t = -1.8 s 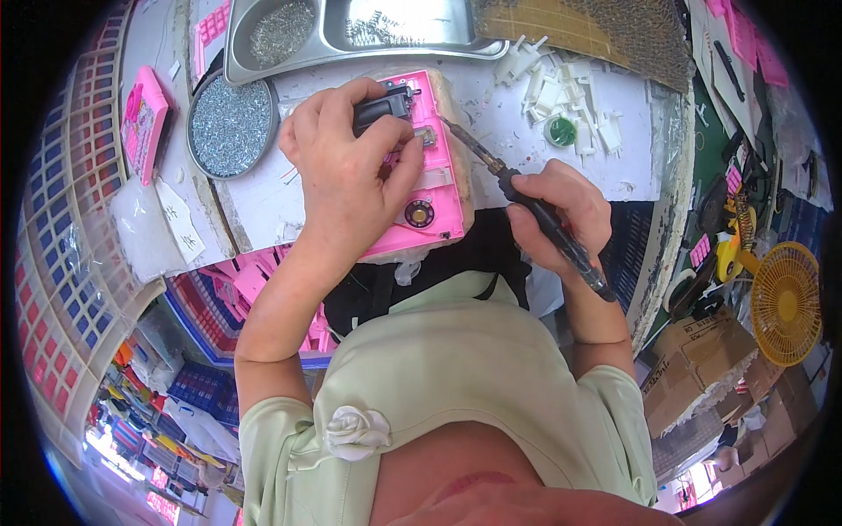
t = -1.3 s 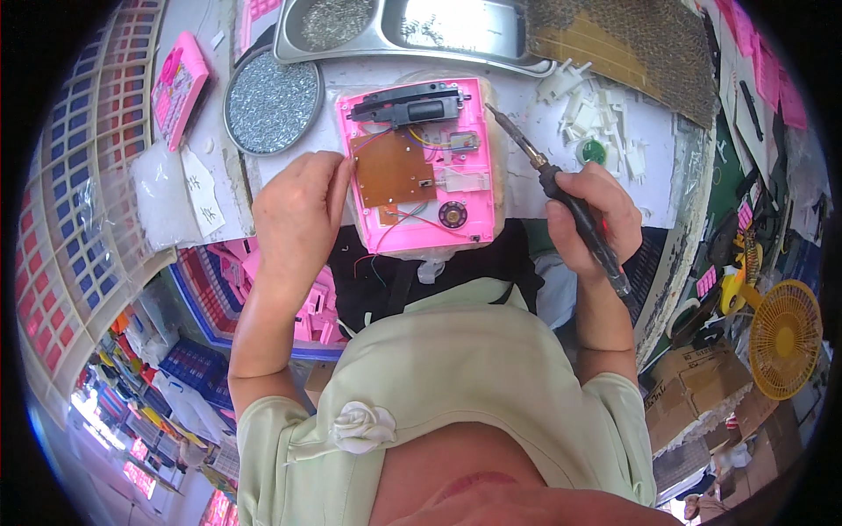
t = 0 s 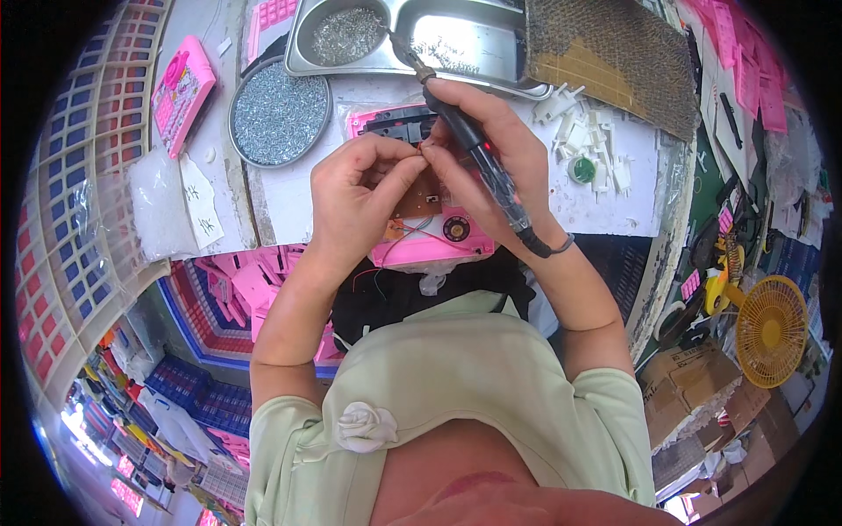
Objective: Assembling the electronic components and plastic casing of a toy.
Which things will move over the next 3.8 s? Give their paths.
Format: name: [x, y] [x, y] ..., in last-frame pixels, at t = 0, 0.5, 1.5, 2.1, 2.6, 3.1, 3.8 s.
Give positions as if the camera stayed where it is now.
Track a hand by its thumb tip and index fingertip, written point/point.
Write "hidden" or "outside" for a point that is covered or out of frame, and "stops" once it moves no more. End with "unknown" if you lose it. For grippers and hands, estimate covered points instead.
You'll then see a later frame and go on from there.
black soldering iron: [468, 134] [486, 169] [520, 219] [522, 221] [525, 219] [522, 213] [521, 214]
right hand: [434, 157]/[433, 92] [451, 187]/[464, 140] [493, 213]/[497, 193] [498, 215]/[501, 199] [501, 210]/[500, 193] [498, 203]/[494, 185] [495, 202]/[494, 188]

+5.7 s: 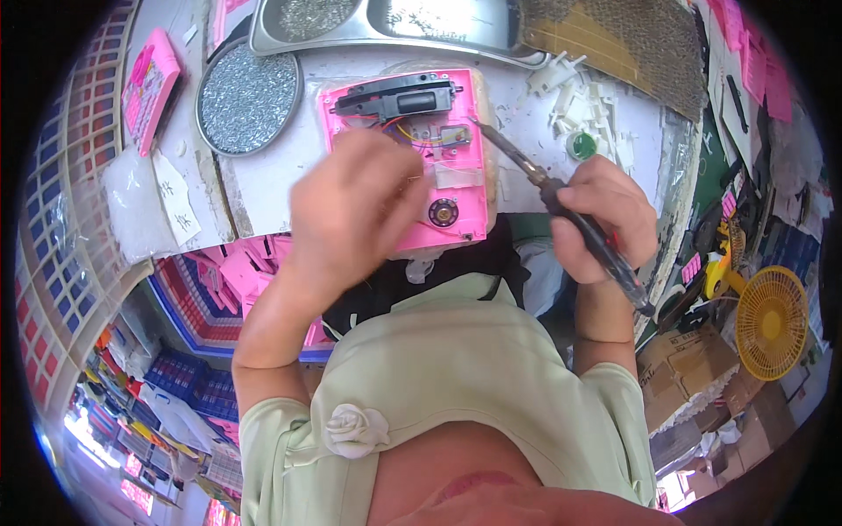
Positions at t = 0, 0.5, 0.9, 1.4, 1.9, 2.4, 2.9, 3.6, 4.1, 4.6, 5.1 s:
black soldering iron: [568, 210] [619, 224] [591, 242] [558, 245] [557, 245] [585, 242] [571, 251] [569, 250] [564, 248] [602, 249] [757, 337]
left hand: [422, 178]/[415, 167] [444, 174]/[452, 156] [426, 198]/[438, 184] [417, 206]/[435, 183] [418, 205]/[436, 186] [420, 207]/[438, 191] [425, 206]/[441, 193] [427, 205]/[440, 191] [426, 204]/[442, 191] [424, 204]/[437, 192] [415, 191]/[425, 183]
right hand: [551, 207]/[566, 184] [581, 215]/[605, 194] [561, 240]/[568, 218] [534, 249]/[529, 226] [526, 240]/[522, 222] [559, 246]/[560, 221] [543, 256]/[543, 235] [544, 255]/[543, 232] [534, 250]/[529, 228] [574, 248]/[575, 222] [740, 324]/[742, 324]

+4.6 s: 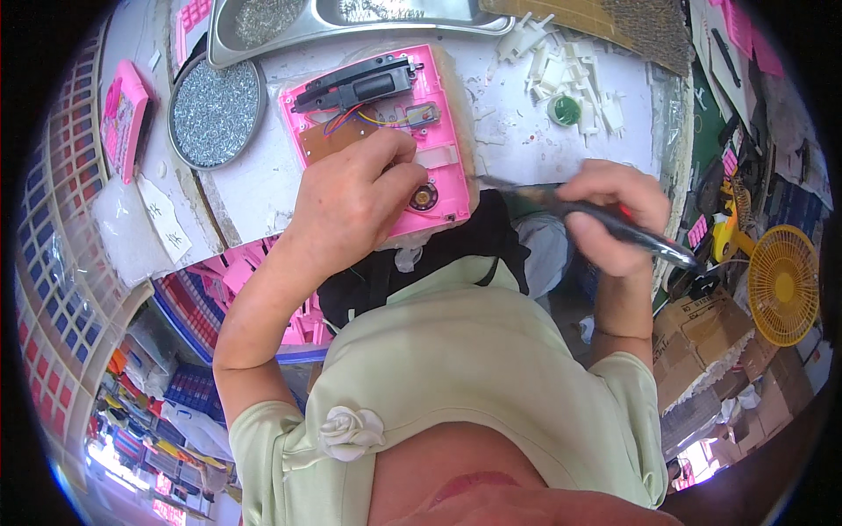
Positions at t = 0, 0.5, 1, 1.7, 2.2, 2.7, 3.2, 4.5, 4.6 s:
black soldering iron: [589, 214] [779, 307] [754, 246] [757, 213] stops
left hand: [405, 189]/[416, 175] [394, 177]/[403, 168] [384, 179]/[390, 150] [400, 188]/[411, 167] [397, 185]/[403, 165] [386, 195]/[404, 167] [382, 204]/[405, 174] [395, 158]/[413, 122] [396, 157]/[414, 120]
right hand: [568, 219]/[566, 191] [755, 288]/[757, 288] [751, 231]/[748, 234] [738, 222]/[730, 204] [427, 214]/[440, 193] [437, 214]/[437, 197] [444, 207]/[440, 198] [451, 110]/[466, 105] [453, 112]/[467, 108]

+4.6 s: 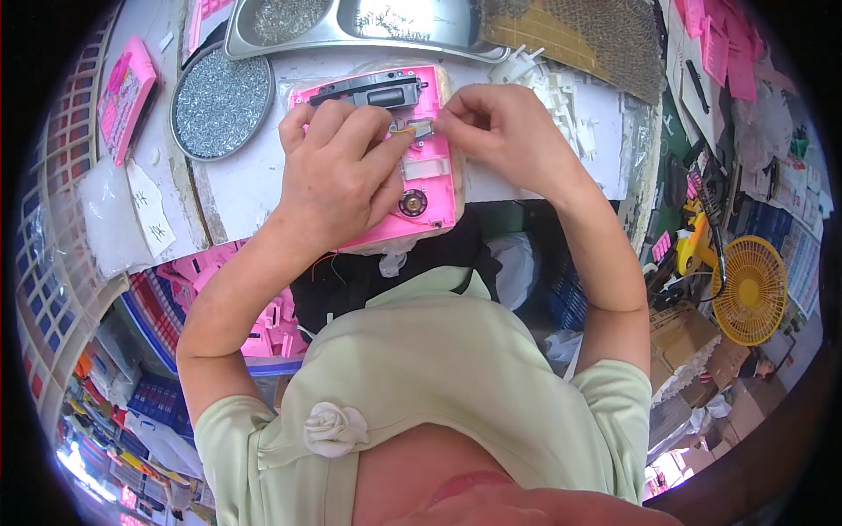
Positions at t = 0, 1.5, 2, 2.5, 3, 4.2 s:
left hand: [388, 167]/[410, 135] [384, 179]/[418, 137] [386, 177]/[419, 136] [398, 165]/[417, 135] [400, 169]/[432, 131] [373, 196]/[390, 152]
right hand: [444, 131]/[455, 128] [691, 31]/[702, 33] [693, 20]/[705, 15] [440, 135]/[452, 130] [455, 154]/[450, 134] [621, 40]/[623, 36]

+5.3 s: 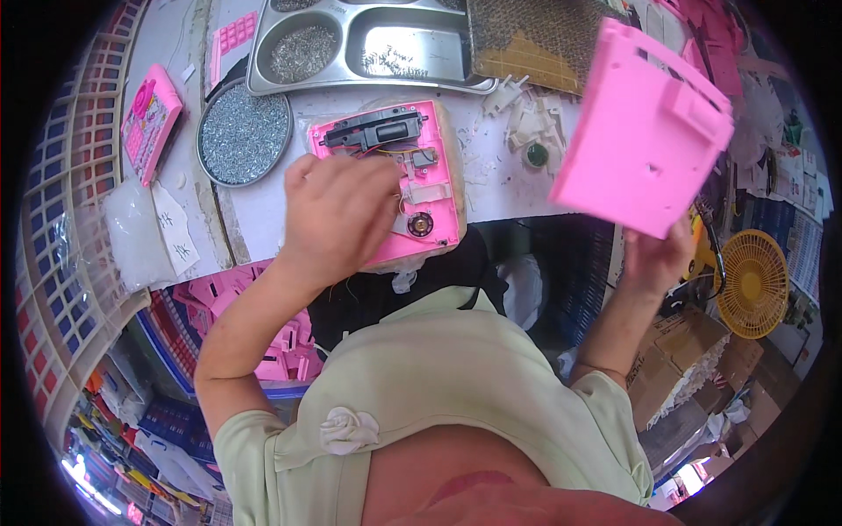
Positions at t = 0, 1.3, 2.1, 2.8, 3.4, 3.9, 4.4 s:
pink plastic back cover: [643, 131] [387, 185] [397, 170] [340, 137] [337, 142] [334, 142] [399, 165]
left hand: [390, 207]/[402, 152] [354, 228]/[320, 180] [329, 198]/[318, 157] [265, 170]/[286, 142] [261, 187]/[282, 151] [256, 187]/[277, 146] [344, 199]/[317, 144]
right hand: [679, 216]/[655, 173] [447, 235]/[437, 181] [481, 223]/[486, 158] [445, 202]/[439, 183] [420, 231]/[411, 212] [428, 233]/[417, 216] [460, 204]/[468, 144]

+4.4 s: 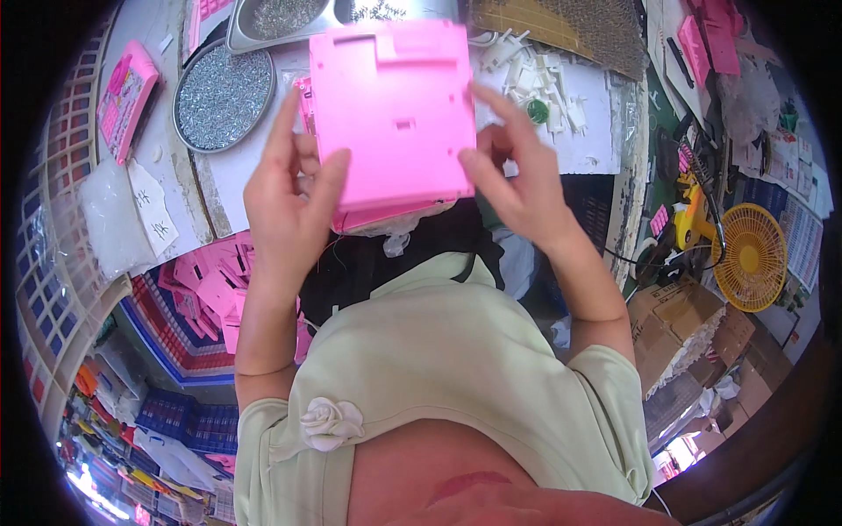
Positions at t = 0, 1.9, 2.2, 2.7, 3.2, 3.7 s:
pink plastic back cover: [393, 116] [376, 141] stops
left hand: [332, 155]/[302, 97] [214, 118]/[212, 118] [307, 114]/[301, 112] [308, 115]/[307, 111] [220, 110]/[207, 112] [194, 118]/[192, 113]
right hand: [460, 158]/[468, 95] [225, 78]/[234, 68] [271, 29]/[289, 27] [424, 54]/[432, 51] [336, 30]/[340, 18] [209, 90]/[218, 80]

